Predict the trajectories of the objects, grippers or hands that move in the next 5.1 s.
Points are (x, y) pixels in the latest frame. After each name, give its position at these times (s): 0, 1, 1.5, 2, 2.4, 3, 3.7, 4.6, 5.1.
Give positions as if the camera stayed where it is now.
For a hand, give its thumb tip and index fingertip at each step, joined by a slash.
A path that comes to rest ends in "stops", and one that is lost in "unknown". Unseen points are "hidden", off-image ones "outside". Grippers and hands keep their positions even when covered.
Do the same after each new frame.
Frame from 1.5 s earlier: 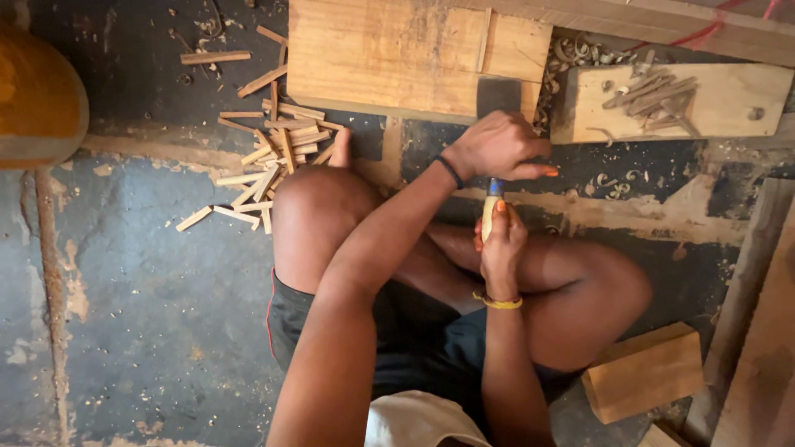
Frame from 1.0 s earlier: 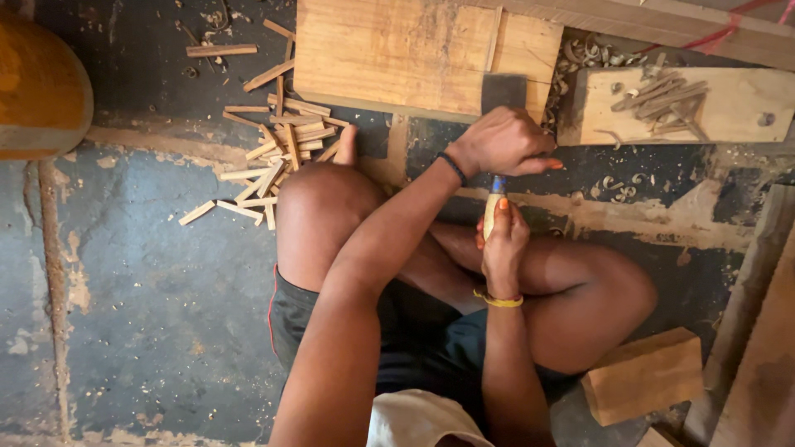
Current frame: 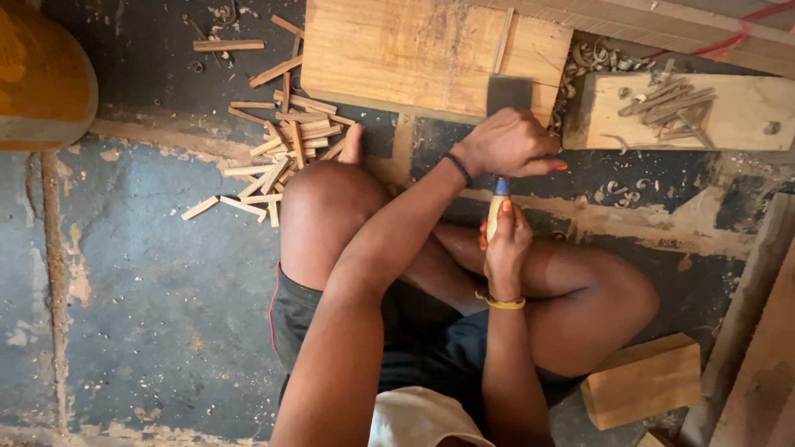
wide metal scraper with yellow and blue handle: (504, 156) (499, 152) (498, 126) (513, 108) (522, 111) (545, 160) (520, 174) (518, 167) (511, 164)
thin wooden stick: (503, 41) (503, 41) (503, 41) (503, 41) (503, 41) (512, 63) (508, 45) stops
left hand: (561, 167)/(537, 154) (557, 149)/(528, 139) (554, 125)/(533, 118) (567, 104)/(543, 100) (570, 121)/(551, 106) (509, 104)/(515, 45) (574, 178)/(571, 139) (575, 166)/(553, 150) (565, 150)/(548, 140)
right hand: (509, 202)/(491, 213) (498, 193)/(482, 207) (496, 174)/(480, 190) (504, 148)/(488, 167) (531, 148)/(506, 160) (545, 197)/(526, 209) (527, 213)/(510, 220) (523, 208)/(506, 217) (508, 203)/(494, 216)

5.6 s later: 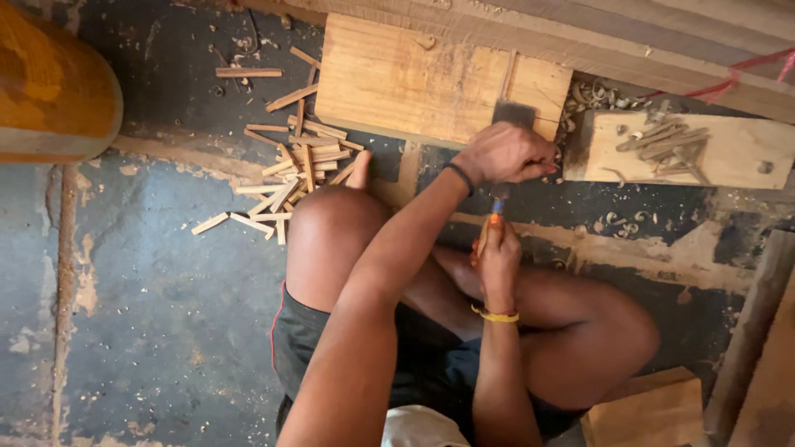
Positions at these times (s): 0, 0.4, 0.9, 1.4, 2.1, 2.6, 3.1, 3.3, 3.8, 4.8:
wide metal scraper with yellow and blue handle: (503, 178) (507, 162) (514, 138) (508, 140) (552, 151) (596, 200) (511, 210) (511, 204) (516, 206) (518, 221)
thin wooden stick: (507, 79) (507, 79) (507, 79) (507, 79) (507, 79) (504, 91) (501, 102) (500, 106) (498, 101) (509, 99)
left hand: (548, 171)/(538, 162) (556, 158)/(538, 148) (562, 128)/(560, 126) (562, 128)/(563, 115) (567, 162)/(565, 139) (499, 171)/(497, 136) (497, 148)/(490, 93) (499, 151)/(503, 97) (499, 151)/(504, 117) (569, 247)/(567, 219)
right hand: (497, 217)/(483, 229) (500, 202)/(484, 216) (508, 183)/(493, 202) (503, 178)/(488, 194) (551, 192)/(526, 197) (578, 238)/(563, 241) (500, 252)/(495, 257) (495, 245)/(492, 253) (505, 245)/(501, 255) (526, 260)/(507, 266)

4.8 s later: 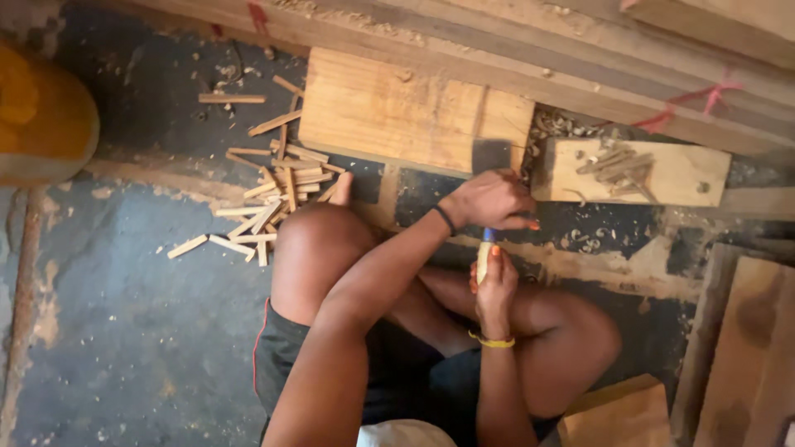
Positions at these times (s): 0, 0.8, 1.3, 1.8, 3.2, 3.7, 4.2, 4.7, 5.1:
wide metal scraper with yellow and blue handle: (489, 211) (485, 207) (476, 201) (473, 180) (531, 198) (521, 206) (511, 206) (490, 207) (489, 204)
left hand: (534, 229)/(530, 206) (531, 211)/(516, 200) (520, 197)/(501, 189) (515, 181)/(498, 175) (474, 156)/(480, 120) (482, 153)/(485, 131) (516, 162)/(510, 103) (542, 210)/(522, 198) (539, 203)/(518, 196)
right hand: (498, 246)/(482, 254) (494, 243)/(476, 253) (477, 237)/(464, 249) (471, 219)/(457, 233) (527, 233)/(510, 240) (518, 240)/(503, 249) (511, 240)/(498, 247) (496, 243)/(482, 251) (492, 242)/(480, 251)

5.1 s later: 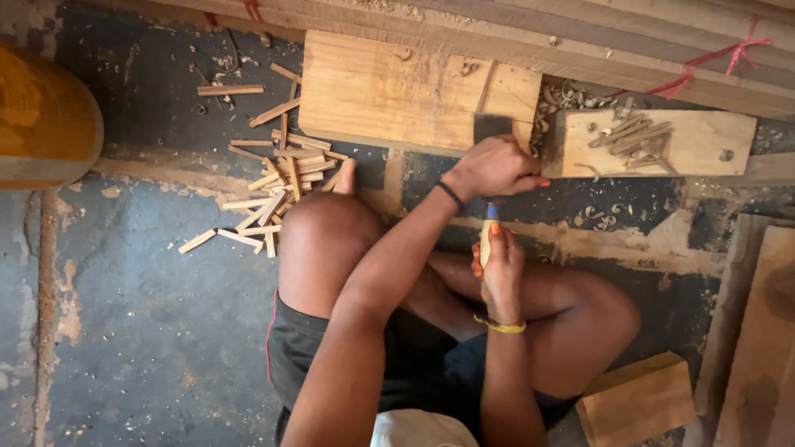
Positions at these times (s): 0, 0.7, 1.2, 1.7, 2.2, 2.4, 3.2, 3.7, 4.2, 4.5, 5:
wide metal scraper with yellow and blue handle: (492, 187) (485, 177) (482, 163) (487, 136) (507, 149) (503, 179) (503, 190) (503, 187) (501, 186) (501, 187) (493, 188)
left hand: (545, 185)/(522, 178) (532, 168)/(518, 166) (528, 154)/(511, 150) (535, 128)/(521, 123) (557, 157)/(543, 148) (551, 184)/(535, 176) (549, 188)/(527, 183) (547, 187)/(526, 184) (547, 186)/(526, 184) (545, 179)/(531, 177) (538, 174)/(515, 176)
right hand: (496, 227)/(484, 236) (483, 214)/(471, 230) (479, 202)/(466, 213) (484, 171)/(472, 188) (508, 185)/(489, 197) (510, 216)/(497, 225) (517, 225)/(499, 235) (513, 224)/(498, 233) (513, 223)/(496, 234) (510, 221)/(494, 233) (494, 222)/(481, 233)

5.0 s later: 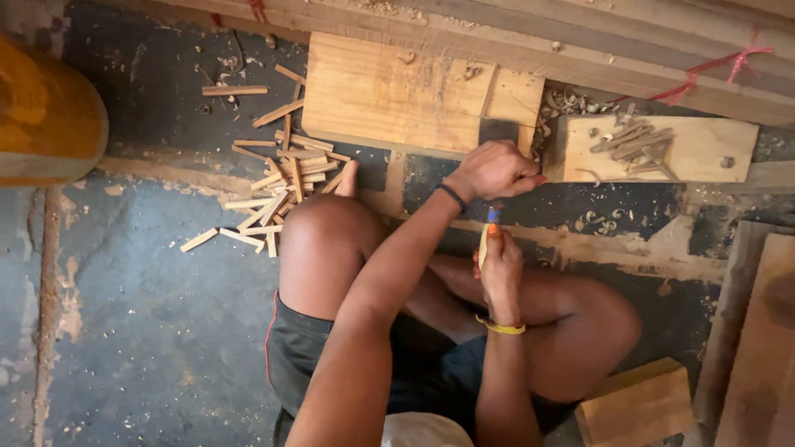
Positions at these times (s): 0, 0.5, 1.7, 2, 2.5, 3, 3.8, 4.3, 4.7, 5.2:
wide metal scraper with yellow and blue handle: (494, 194) (496, 190) (491, 155) (490, 151) (498, 133) (519, 158) (519, 199) (526, 200) (517, 199) (503, 193)
left hand: (541, 181)/(517, 183) (541, 180)/(533, 178) (532, 154)/(516, 151) (531, 151)/(518, 145) (537, 132)/(521, 133) (502, 146)/(504, 128) (498, 138)/(503, 114) (523, 146)/(526, 92) (560, 205)/(544, 190) (542, 190)/(533, 183)
right hand: (495, 228)/(481, 239) (496, 223)/(484, 235) (489, 191)/(474, 208) (488, 186)/(476, 204) (483, 172)/(479, 189) (524, 190)/(500, 202) (522, 233)/(508, 242) (530, 235)/(513, 244) (523, 236)/(510, 242) (509, 231)/(495, 243)

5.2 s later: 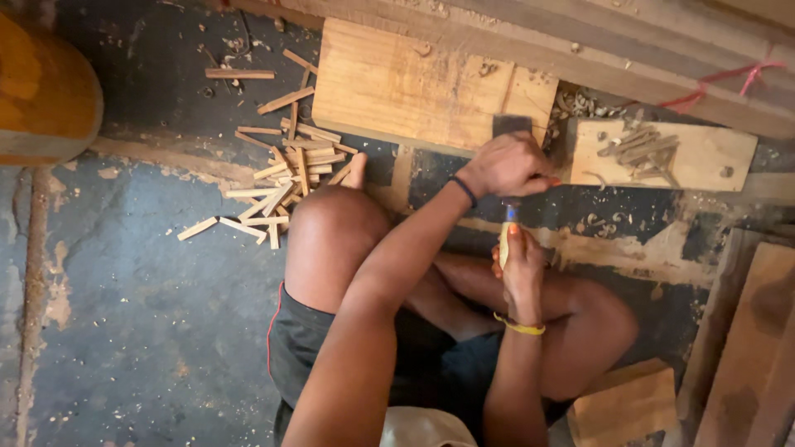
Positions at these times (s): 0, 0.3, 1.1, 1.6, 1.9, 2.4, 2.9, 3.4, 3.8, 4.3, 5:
wide metal scraper with yellow and blue handle: (512, 190) (506, 187) (503, 160) (512, 142) (517, 147) (554, 212) (570, 207) (556, 204) (523, 199) (509, 180) (517, 230)
thin wooden stick: (508, 91) (508, 91) (508, 91) (508, 91) (508, 91) (508, 91) (510, 89) (525, 120) (595, 125) (656, 119) hidden
left hand: (552, 188)/(542, 180) (546, 184)/(526, 174) (541, 153)/(525, 145) (553, 136)/(550, 132) (555, 160)/(559, 135) (510, 123)/(490, 85) (513, 116)/(505, 110) (508, 125)/(512, 116) (585, 131)/(585, 125) (651, 144)/(646, 139) (453, 294)/(443, 290)
right hand: (515, 228)/(501, 240) (507, 228)/(493, 238) (497, 194)/(484, 208) (505, 174)/(491, 187) (525, 181)/(504, 193) (552, 246)/(537, 250) (561, 243)/(546, 248) (546, 240)/(532, 243) (514, 231)/(507, 235) (499, 227)/(503, 214) (503, 258)/(500, 265)

